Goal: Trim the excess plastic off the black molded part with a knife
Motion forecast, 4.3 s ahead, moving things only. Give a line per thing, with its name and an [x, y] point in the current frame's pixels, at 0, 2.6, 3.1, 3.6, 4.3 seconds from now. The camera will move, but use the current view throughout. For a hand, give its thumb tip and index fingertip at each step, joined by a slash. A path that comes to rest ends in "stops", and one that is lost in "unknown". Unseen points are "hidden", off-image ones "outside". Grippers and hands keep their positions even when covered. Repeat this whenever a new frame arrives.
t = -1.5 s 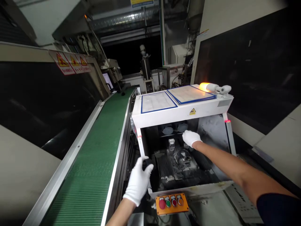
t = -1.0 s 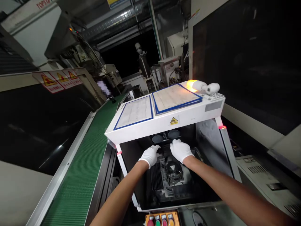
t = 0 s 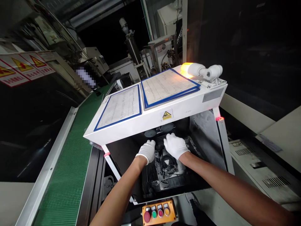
right hand: [165, 139]/[169, 139] outside outside outside unknown

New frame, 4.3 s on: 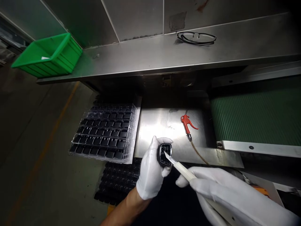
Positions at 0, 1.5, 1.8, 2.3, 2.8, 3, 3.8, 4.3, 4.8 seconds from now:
white-handled knife: [193, 179] [195, 165] [193, 167] [194, 161] [207, 164] [212, 165] [205, 163] [204, 165] [212, 148]
black molded plastic part: [165, 154] [169, 143] [174, 145] [177, 144] [176, 142] [177, 148] [180, 155] [183, 154] hidden
left hand: [162, 140]/[170, 144] [175, 149]/[169, 133] [182, 152]/[177, 141] [184, 147]/[176, 139] [167, 133]/[173, 134] [172, 134]/[177, 140] [177, 138]/[183, 146] [179, 138]/[184, 147] [156, 140]/[153, 140]
right hand: [196, 184]/[181, 177] [192, 161]/[215, 202] [184, 165]/[187, 184] [183, 153]/[200, 174] unknown

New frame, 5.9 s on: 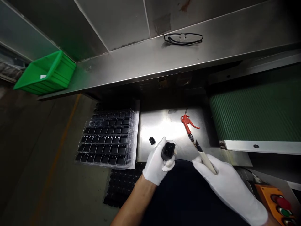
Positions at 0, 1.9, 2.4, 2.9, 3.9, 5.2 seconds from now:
white-handled knife: [206, 160] [190, 181] [190, 175] [210, 162] [202, 166] [207, 170]
black molded plastic part: [168, 151] [169, 153] [169, 153] [172, 154] [174, 162] [180, 170]
left hand: [167, 137]/[174, 147] [153, 137]/[170, 143] [155, 136]/[172, 143] [164, 136]/[175, 146] [168, 142]/[178, 149] [181, 148]/[184, 164]
right hand: [195, 161]/[198, 169] [212, 167]/[174, 187] [208, 178]/[186, 187] [203, 162]/[195, 171] [193, 170]/[187, 162] [199, 172]/[193, 177]

